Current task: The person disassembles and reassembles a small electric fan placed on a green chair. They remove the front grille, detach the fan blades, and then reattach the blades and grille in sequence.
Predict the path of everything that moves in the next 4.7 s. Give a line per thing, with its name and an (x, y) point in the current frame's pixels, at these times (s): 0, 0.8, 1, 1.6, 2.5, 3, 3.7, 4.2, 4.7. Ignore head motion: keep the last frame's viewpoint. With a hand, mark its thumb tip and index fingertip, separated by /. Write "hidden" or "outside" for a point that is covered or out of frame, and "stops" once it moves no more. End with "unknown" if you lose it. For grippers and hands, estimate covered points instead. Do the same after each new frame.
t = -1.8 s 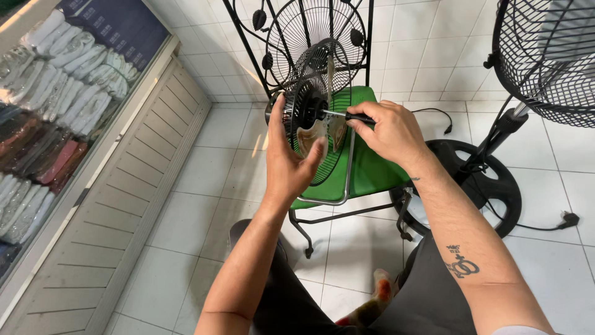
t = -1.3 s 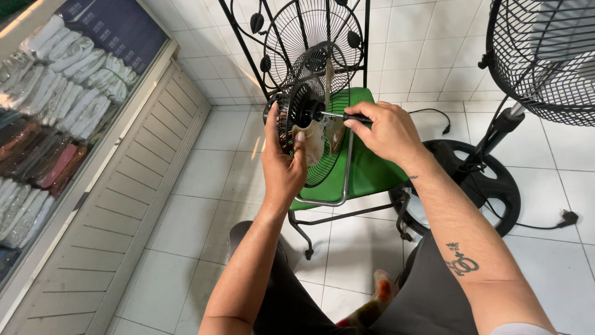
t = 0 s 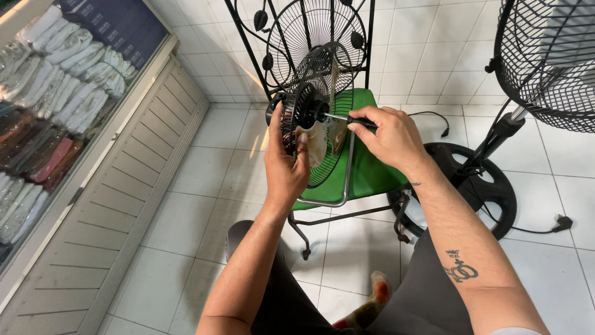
black-handled screwdriver: (351, 119) (348, 119) (346, 113) (342, 117) (368, 87) (395, 90) (409, 78) (383, 49) (367, 51)
left hand: (302, 136)/(278, 103) (303, 136)/(279, 104) (304, 137)/(279, 104) (303, 136)/(276, 106) (263, 126)/(255, 105) (260, 105)/(257, 87) (239, 93)/(245, 84) (276, 62)/(260, 52) (286, 66)/(259, 45)
right hand: (350, 128)/(354, 115) (346, 125)/(351, 113) (350, 122)/(350, 108) (340, 124)/(348, 111) (355, 87)/(358, 82) (377, 90)/(382, 94) (404, 74)/(395, 85) (371, 47)/(371, 51) (350, 45)/(368, 48)

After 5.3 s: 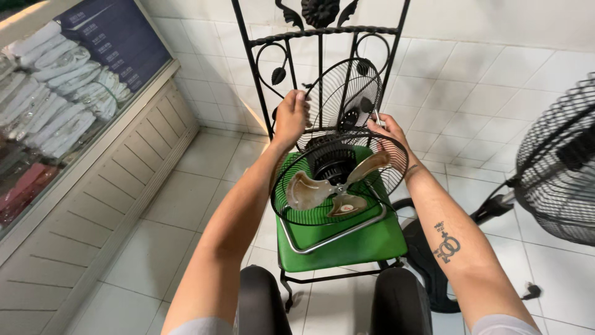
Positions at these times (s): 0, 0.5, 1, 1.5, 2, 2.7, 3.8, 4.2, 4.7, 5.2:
black-handled screwdriver: (379, 123) (397, 126) (377, 128) (385, 118) (418, 78) (518, 68) (425, 195) (424, 197) (422, 198) (416, 198)
round black wire front grille: (345, 112) (341, 112) (333, 116) (333, 107) (342, 73) (412, 94) (362, 220) (362, 216) (361, 215) (358, 212)
left hand: (301, 93)/(307, 99) (297, 85)/(303, 94) (278, 95)/(283, 105) (271, 95)/(277, 106) (255, 61)/(264, 55) (238, 55)/(230, 26) (280, 207)/(267, 189) (280, 204)/(267, 185) (279, 201)/(267, 183) (276, 200)/(266, 181)
right hand: (370, 121)/(370, 117) (384, 125)/(387, 120) (365, 126)/(367, 122) (367, 120)/(382, 109) (392, 80)/(412, 56) (503, 63)/(512, 16) (411, 193)/(414, 174) (409, 196)/(413, 176) (407, 195)/(411, 177) (403, 197)/(407, 179)

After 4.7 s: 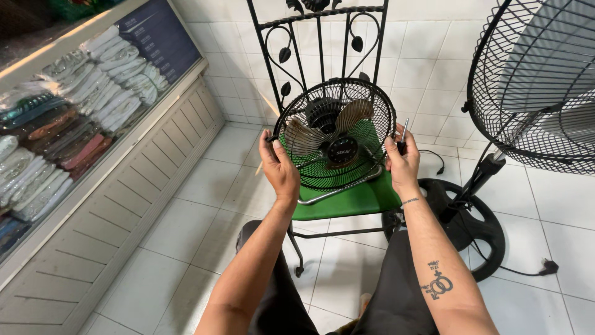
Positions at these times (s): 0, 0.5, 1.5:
black-handled screwdriver: (403, 141) (398, 143) (401, 106)
left hand: (276, 143)/(266, 130) (274, 142)/(266, 130) (266, 133)/(269, 135)
right hand: (388, 139)/(393, 126) (385, 141)/(391, 128) (392, 107)/(390, 115)

